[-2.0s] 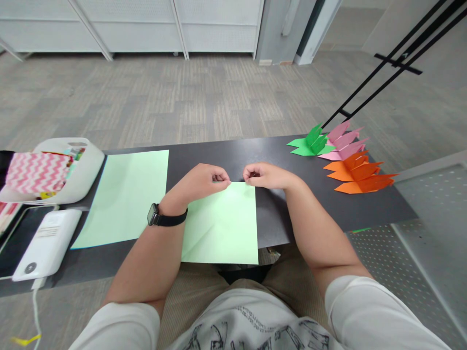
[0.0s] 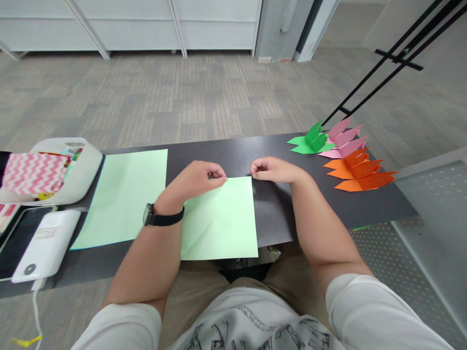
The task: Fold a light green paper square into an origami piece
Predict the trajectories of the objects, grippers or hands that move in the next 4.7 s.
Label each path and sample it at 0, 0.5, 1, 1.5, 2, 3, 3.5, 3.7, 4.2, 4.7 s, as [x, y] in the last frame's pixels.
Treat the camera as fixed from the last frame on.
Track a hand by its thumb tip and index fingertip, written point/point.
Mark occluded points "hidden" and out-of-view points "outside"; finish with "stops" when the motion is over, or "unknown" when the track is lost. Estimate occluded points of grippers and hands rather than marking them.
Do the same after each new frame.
light green paper square: [220, 219] [230, 211] [243, 215] [251, 214] [269, 206] [261, 217] [264, 215] [262, 212] [269, 202] [274, 196]
left hand: [224, 180]/[223, 185] [226, 172]/[226, 176] [230, 181]/[230, 181] [231, 184]/[231, 185] [231, 187]/[231, 188] [240, 185]/[239, 185] [237, 186]/[238, 187] [235, 184]/[236, 186] [233, 184]/[234, 183] [226, 180]/[226, 180]
right hand: [255, 179]/[255, 177] [243, 170]/[246, 170] [245, 175]/[248, 175] [249, 173]/[252, 172] [264, 165]/[268, 164] [253, 174]/[255, 174] [252, 174]/[254, 174] [253, 170]/[255, 169] [265, 161]/[267, 161] [275, 155]/[278, 154]

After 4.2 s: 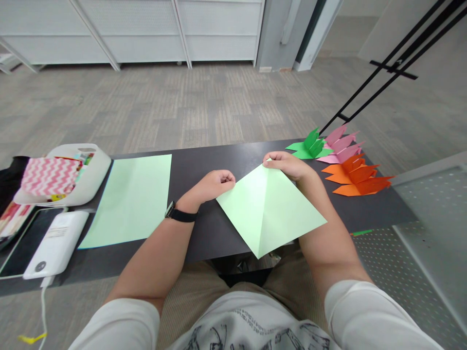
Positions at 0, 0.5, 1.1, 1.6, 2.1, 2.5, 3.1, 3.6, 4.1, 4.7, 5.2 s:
light green paper square: [267, 205] [272, 199] [263, 187] [258, 179] [242, 157] [223, 183] [223, 215] [221, 221] stops
left hand: [233, 187]/[234, 187] [226, 184]/[227, 184] [222, 163]/[216, 167] [248, 202]/[251, 196] [239, 166]/[234, 157] [197, 188]/[188, 179] [231, 189]/[233, 186] stops
right hand: [263, 166]/[265, 165] [272, 160]/[276, 159] [275, 151]/[278, 150] [271, 142]/[272, 151] [269, 152]/[272, 143] [259, 160]/[260, 152] [249, 166]/[248, 156] [249, 173]/[246, 164] [251, 173]/[246, 167] [254, 177]/[248, 169] [254, 172]/[250, 165]

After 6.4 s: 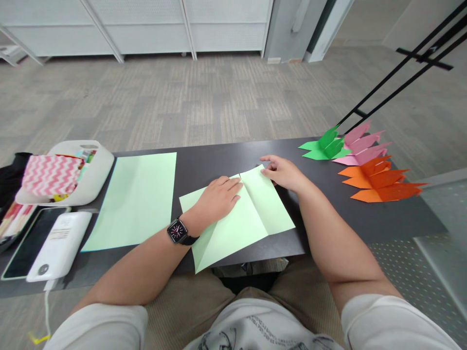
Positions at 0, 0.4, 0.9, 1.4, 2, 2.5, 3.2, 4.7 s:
light green paper square: [225, 223] [224, 222] [222, 218] [222, 218] [221, 214] [220, 213] [218, 206] [216, 202]
light green paper strip: [267, 199] [266, 202] [262, 197] [264, 197] [262, 190] [265, 192] [259, 183] [260, 182]
right hand: [261, 172]/[258, 161] [265, 178]/[260, 166] [262, 172]/[260, 160] [266, 175]/[263, 164] [264, 172]/[261, 161] [269, 180]/[264, 165] [265, 172]/[262, 160] [270, 180]/[264, 165]

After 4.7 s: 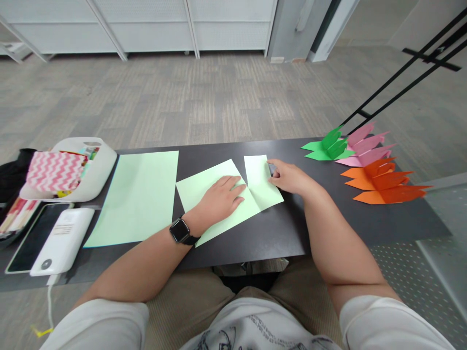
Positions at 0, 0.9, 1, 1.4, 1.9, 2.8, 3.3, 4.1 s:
light green paper square: [217, 201] [215, 195] [215, 195] [214, 192] [215, 192] [213, 188] stops
light green paper strip: [262, 182] [259, 177] [261, 177] [258, 173] [260, 174] [253, 167] [258, 167] [262, 167]
right hand: [272, 180]/[266, 164] [270, 176]/[265, 162] [271, 177]/[266, 163] [268, 168]/[266, 159] [273, 180]/[267, 165] [271, 178]/[267, 165] [273, 181]/[268, 166] [279, 179]/[277, 164]

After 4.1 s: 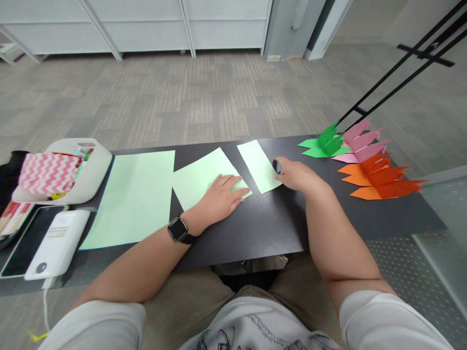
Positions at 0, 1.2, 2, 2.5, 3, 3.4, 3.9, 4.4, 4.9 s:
light green paper square: [210, 187] [223, 190] [226, 191] [226, 191] [225, 192] [239, 204] [244, 205] stops
light green paper strip: [259, 165] outside [400, 252] [377, 235] stops
left hand: [241, 199]/[249, 193] [252, 208]/[254, 194] [251, 207]/[252, 194] [251, 207]/[252, 194] [252, 209]/[255, 196] [263, 230]/[268, 216] [249, 210]/[257, 199] [251, 210]/[260, 191] [244, 214]/[252, 205]
right hand: [276, 177]/[274, 162] outside unknown

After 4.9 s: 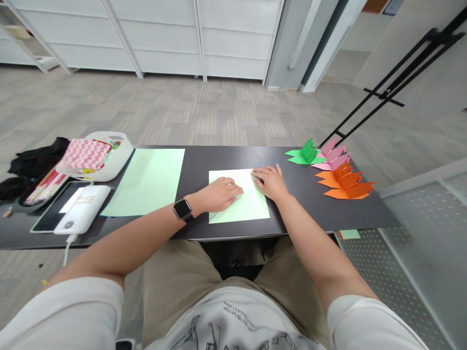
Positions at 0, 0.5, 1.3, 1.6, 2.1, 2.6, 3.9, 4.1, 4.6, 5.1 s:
light green paper square: [237, 195] [238, 195] [239, 193] [240, 189] [239, 192] [237, 189] [240, 184] [242, 155] [244, 191] [246, 192]
left hand: [237, 199]/[244, 194] [205, 228]/[218, 227] [226, 219]/[226, 216] [223, 216]/[232, 211] [230, 218]/[225, 215] [231, 215]/[226, 214] [225, 190]/[224, 193] [204, 155]/[205, 163] [214, 178]/[209, 176] [230, 213]/[230, 211]
right hand: [255, 179]/[250, 175] [255, 179]/[250, 175] [259, 177]/[255, 176] [264, 173]/[259, 174] [268, 170]/[264, 172] [265, 176]/[257, 174] [273, 170]/[269, 160] [298, 155]/[286, 152] [266, 172]/[269, 158] [267, 172]/[271, 159]

